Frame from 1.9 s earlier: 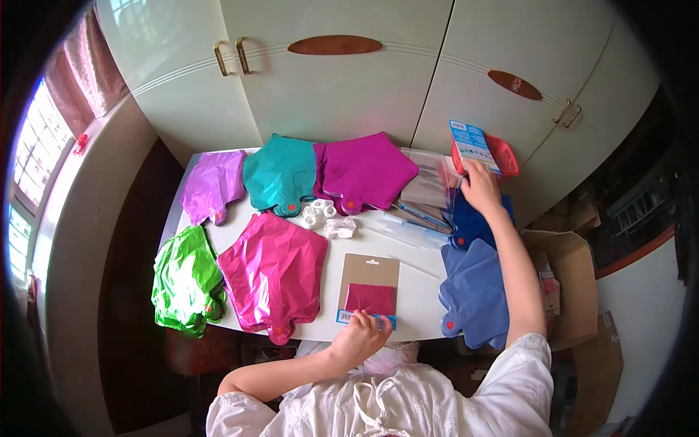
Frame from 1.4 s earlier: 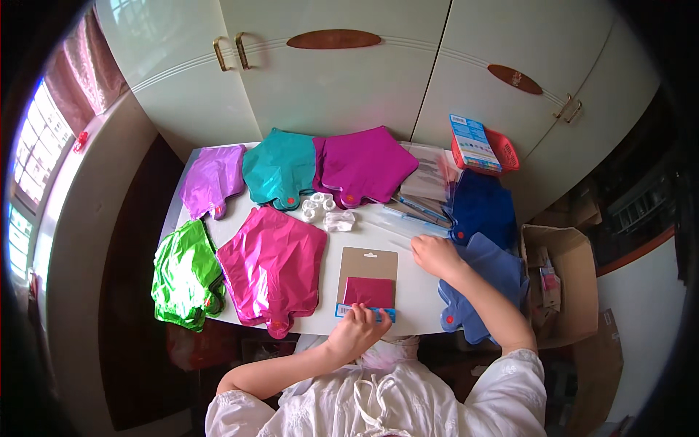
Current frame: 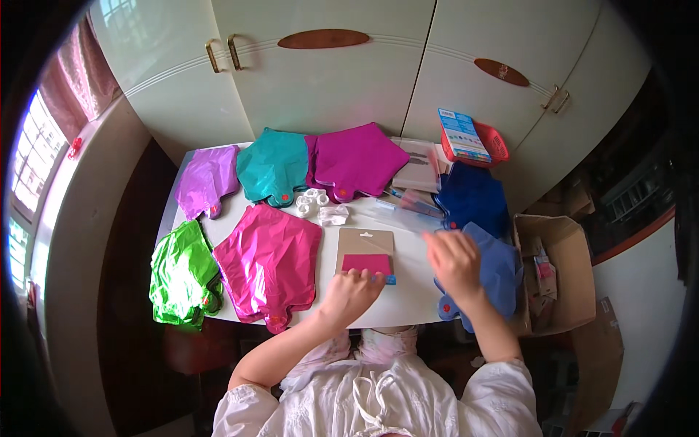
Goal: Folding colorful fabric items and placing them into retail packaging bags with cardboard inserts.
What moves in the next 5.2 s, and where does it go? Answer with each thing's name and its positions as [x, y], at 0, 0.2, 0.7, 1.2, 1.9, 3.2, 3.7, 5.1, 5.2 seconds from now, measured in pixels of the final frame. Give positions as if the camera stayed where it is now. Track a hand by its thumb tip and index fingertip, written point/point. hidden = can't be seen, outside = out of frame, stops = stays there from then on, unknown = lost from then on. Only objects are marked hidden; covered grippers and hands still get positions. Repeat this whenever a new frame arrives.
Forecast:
cardboard insert with folded pink foil balloon: [366, 258] [363, 269] [353, 305] [335, 317] [344, 321] [362, 288] [368, 277] [361, 265] [359, 265]
clear plastic packaging bag: [418, 214] [407, 268] [397, 253] [387, 264] [386, 267] [366, 277] [369, 269] [360, 258] [359, 259]
left hand: [366, 289]/[377, 276] [358, 302]/[369, 286] [339, 339]/[351, 324] [323, 351]/[334, 339] [331, 356]/[344, 347] [353, 325]/[368, 308] [361, 320]/[375, 295] [338, 297]/[337, 291] [341, 296]/[339, 289]
right hand: [434, 243]/[429, 235] [419, 295]/[414, 287] [398, 289]/[393, 283] [385, 298]/[386, 286] [386, 296]/[385, 291] [388, 291]/[396, 276] [383, 312]/[372, 303] [382, 301]/[377, 295] [381, 301]/[375, 295]

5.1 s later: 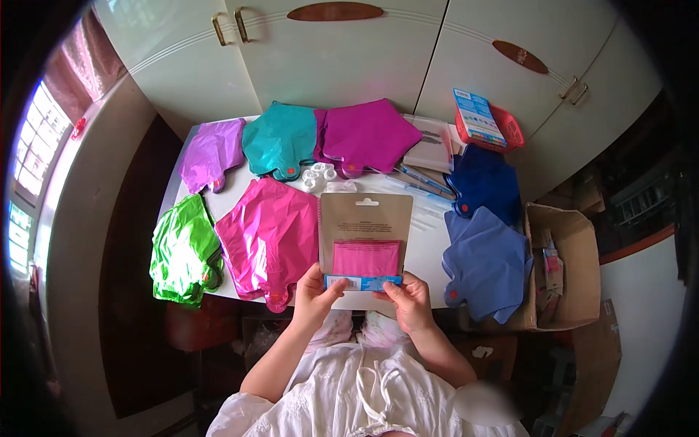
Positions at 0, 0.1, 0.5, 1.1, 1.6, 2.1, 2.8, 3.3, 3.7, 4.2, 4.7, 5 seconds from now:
cardboard insert with folded pink foil balloon: [366, 244] [364, 244] [361, 245] [359, 244] [351, 238] [355, 232] [360, 234] [360, 239] [361, 276] [357, 282] [362, 267] [367, 260]
clear plastic packaging bag: [366, 237] [364, 238] [360, 238] [358, 236] [350, 227] [355, 232] [360, 236] [360, 241] [361, 276] [357, 282] [362, 267] [367, 262]
left hand: [341, 276]/[340, 271] [344, 276]/[342, 268] [343, 279]/[342, 271] [343, 280]/[341, 272] [336, 275]/[336, 269] [337, 273]/[340, 270] [348, 279]/[348, 272] [345, 280]/[346, 274] [327, 302]/[329, 302] [321, 304]/[324, 300] [328, 294]/[323, 281] [335, 298]/[348, 282]
right hand: [387, 283]/[381, 276] [385, 283]/[380, 277] [384, 280]/[383, 269] [383, 271]/[383, 265] [386, 273]/[377, 271] [385, 272]/[380, 274] [378, 276]/[380, 274] [370, 284]/[372, 282] [413, 254]/[404, 248] [409, 264]/[404, 263] [398, 253]/[397, 252] [389, 240]/[390, 237]

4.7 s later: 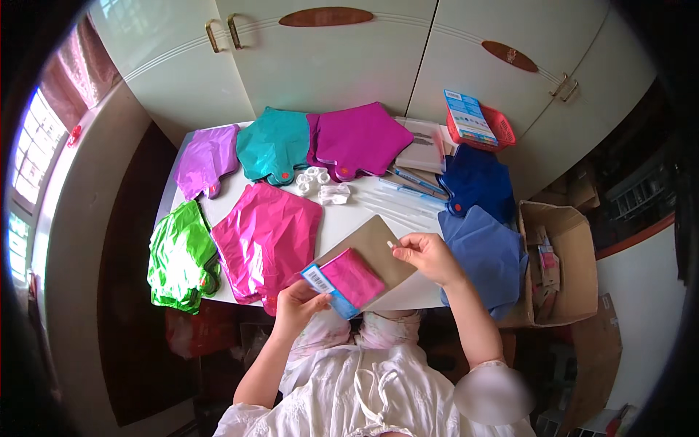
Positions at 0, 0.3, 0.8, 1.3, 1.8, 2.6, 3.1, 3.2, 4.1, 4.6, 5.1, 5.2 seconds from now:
cardboard insert with folded pink foil balloon: [358, 268] [363, 262] [356, 254] [354, 249] [354, 248] [355, 251] [354, 251] [355, 251] [351, 255] stops
clear plastic packaging bag: [358, 268] [363, 263] [356, 258] [354, 253] [354, 252] [355, 254] [354, 254] [355, 254] [351, 258] stops
thin translucent straw: hidden hidden [401, 221] [382, 278] [390, 280] [379, 244] [378, 243] [378, 243] [378, 243] [378, 243] [377, 249] [377, 249]
left hand: [326, 296]/[320, 283] [332, 300]/[345, 283] [350, 295]/[355, 281] [348, 290]/[351, 279] [348, 292]/[350, 282] [349, 295]/[350, 285] [350, 295]/[352, 282] [354, 296]/[356, 283] [375, 307]/[379, 302] [318, 314]/[319, 303] [325, 301]/[323, 301] [327, 298]/[323, 299]
right hand: [393, 253]/[392, 253] [385, 241]/[386, 238] [404, 224]/[408, 222] [399, 306]/[392, 301] [370, 340]/[366, 315] [384, 288]/[384, 265] [389, 285]/[382, 270] [390, 284]/[382, 270] [392, 295]/[382, 271] [384, 310]/[382, 276] [384, 299]/[388, 285] [384, 294]/[388, 285]

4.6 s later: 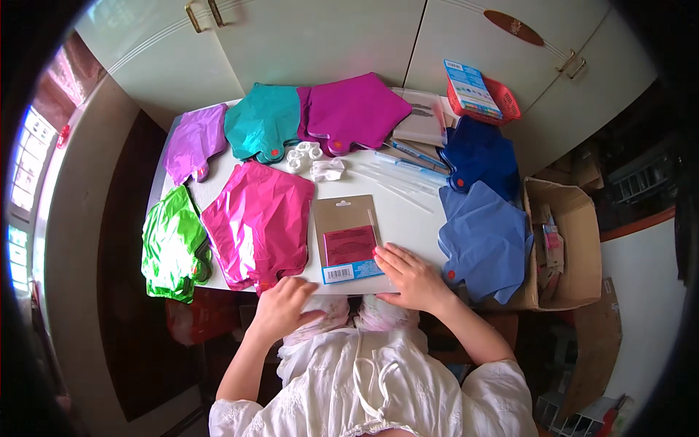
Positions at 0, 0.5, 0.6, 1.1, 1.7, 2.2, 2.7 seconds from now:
cardboard insert with folded pink foil balloon: [348, 239] [347, 239] [347, 239] [348, 239] [351, 227] [391, 231] [564, 248]
clear plastic packaging bag: [348, 243] [347, 243] [347, 243] [348, 243] [351, 230] [391, 231] [564, 248]
thin translucent straw: [372, 227] [373, 229] [373, 228] [373, 229] [386, 221] [434, 232] hidden
left hand: [312, 299]/[313, 288] [320, 284]/[318, 285] [321, 282]/[317, 283] [332, 278]/[313, 264] [332, 268]/[319, 258] [349, 258]/[357, 267] [364, 270]/[374, 271]
right hand: [382, 293]/[380, 257] [382, 280]/[385, 266] [381, 275]/[386, 266] [375, 268]/[383, 255] [385, 275]/[384, 258] [422, 268]/[423, 275] [555, 256]/[543, 245]

